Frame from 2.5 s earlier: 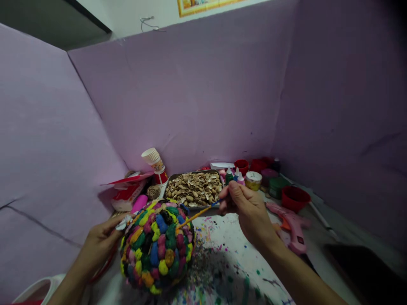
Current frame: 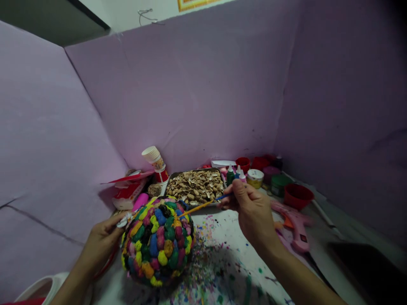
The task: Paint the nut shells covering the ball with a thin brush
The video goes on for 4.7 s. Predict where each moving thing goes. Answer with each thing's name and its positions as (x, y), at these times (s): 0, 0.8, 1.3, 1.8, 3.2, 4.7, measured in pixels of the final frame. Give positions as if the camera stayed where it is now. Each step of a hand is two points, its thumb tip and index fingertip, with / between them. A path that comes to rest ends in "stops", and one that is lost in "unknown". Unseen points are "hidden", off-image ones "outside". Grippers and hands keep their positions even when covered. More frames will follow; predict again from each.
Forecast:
thin blue and orange paintbrush: (211, 203) (215, 209) (214, 206) (216, 204) (194, 219) (211, 217)
right hand: (231, 180)/(227, 194) (233, 184)/(226, 199) (235, 184)/(226, 198) (237, 185)/(226, 198) (210, 192)/(210, 209) (227, 194)/(222, 210)

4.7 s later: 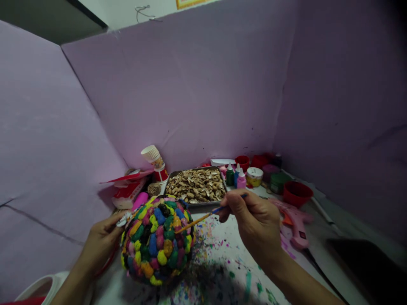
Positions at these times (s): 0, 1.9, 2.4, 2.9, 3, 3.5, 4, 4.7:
thin blue and orange paintbrush: (211, 214) (282, 203) (271, 212) (267, 205) (241, 208) (211, 218) (208, 226) (218, 183)
right hand: (226, 192)/(221, 208) (283, 170)/(297, 194) (256, 196)/(281, 215) (302, 182)/(280, 198) (281, 184)/(263, 206) (229, 207)/(223, 227) (224, 216)/(218, 234) (228, 194)/(216, 192)

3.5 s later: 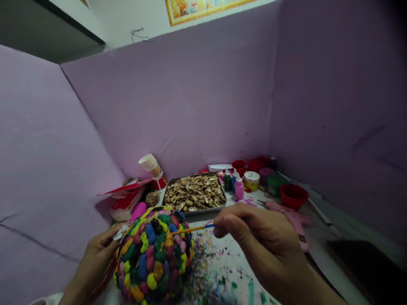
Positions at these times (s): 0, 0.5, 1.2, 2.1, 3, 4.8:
ball covered in multicolored nut shells: (155, 255) (154, 256) (153, 254) (151, 248) (143, 254) hidden
thin blue and orange paintbrush: (205, 227) (203, 235) (213, 191) (194, 222) (185, 225) (276, 202)
crumpled white tissue: (121, 233) (120, 234) (120, 232) (120, 232) (107, 234) hidden
left hand: (132, 235)/(134, 226) (131, 236)/(134, 227) (135, 237)/(134, 224) (136, 232)/(136, 224) (117, 233)/(119, 230) unknown
right hand: (222, 215)/(217, 235) (217, 224)/(213, 243) (223, 201)/(211, 200) (200, 270)/(186, 252) (193, 279)/(174, 240) (267, 175)/(285, 199)

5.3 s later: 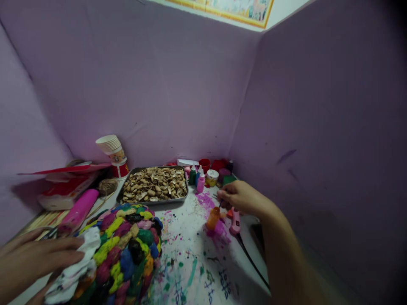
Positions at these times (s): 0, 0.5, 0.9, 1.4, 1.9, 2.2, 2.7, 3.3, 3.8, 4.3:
thin blue and orange paintbrush: (221, 203) (213, 196) (172, 212) (169, 207) (169, 209) (170, 208) (171, 207) (170, 206) (177, 201) (175, 205)
right hand: (218, 193)/(222, 203) (245, 172)/(230, 186) (195, 186)/(186, 204) (179, 185)/(183, 196) (184, 182)/(183, 196) (186, 184)/(184, 197) (186, 183)/(185, 195) (182, 186)/(182, 195) (193, 182)/(191, 191) (198, 183)/(190, 195)

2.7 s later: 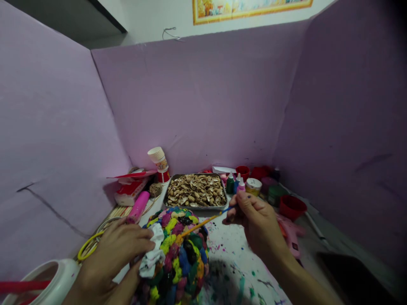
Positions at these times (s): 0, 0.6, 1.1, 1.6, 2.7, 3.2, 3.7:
thin blue and orange paintbrush: (219, 214) (217, 213) (223, 209) (222, 212) (231, 217) (220, 211) (212, 216)
right hand: (234, 191)/(231, 204) (229, 195)/(226, 204) (240, 191)/(236, 200) (246, 193)/(237, 205) (253, 196)/(241, 211) (237, 190)/(232, 202) (218, 193)/(222, 209)

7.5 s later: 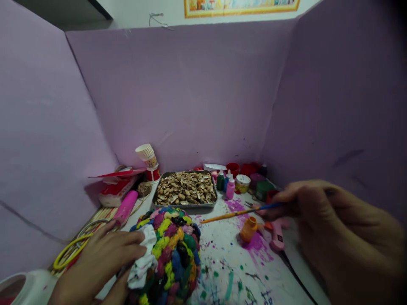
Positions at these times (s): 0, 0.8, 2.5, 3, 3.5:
thin blue and orange paintbrush: (258, 209) (224, 225) (220, 224) (217, 228) (217, 229)
crumpled white tissue: (143, 256) (151, 263) hidden hidden (143, 259)
left hand: (125, 260)/(142, 253) (133, 268)/(148, 264) unknown
right hand: (299, 189)/(278, 199) (244, 208)/(236, 224) (239, 205)/(231, 224) (237, 208)/(229, 227) (238, 213)/(231, 233)

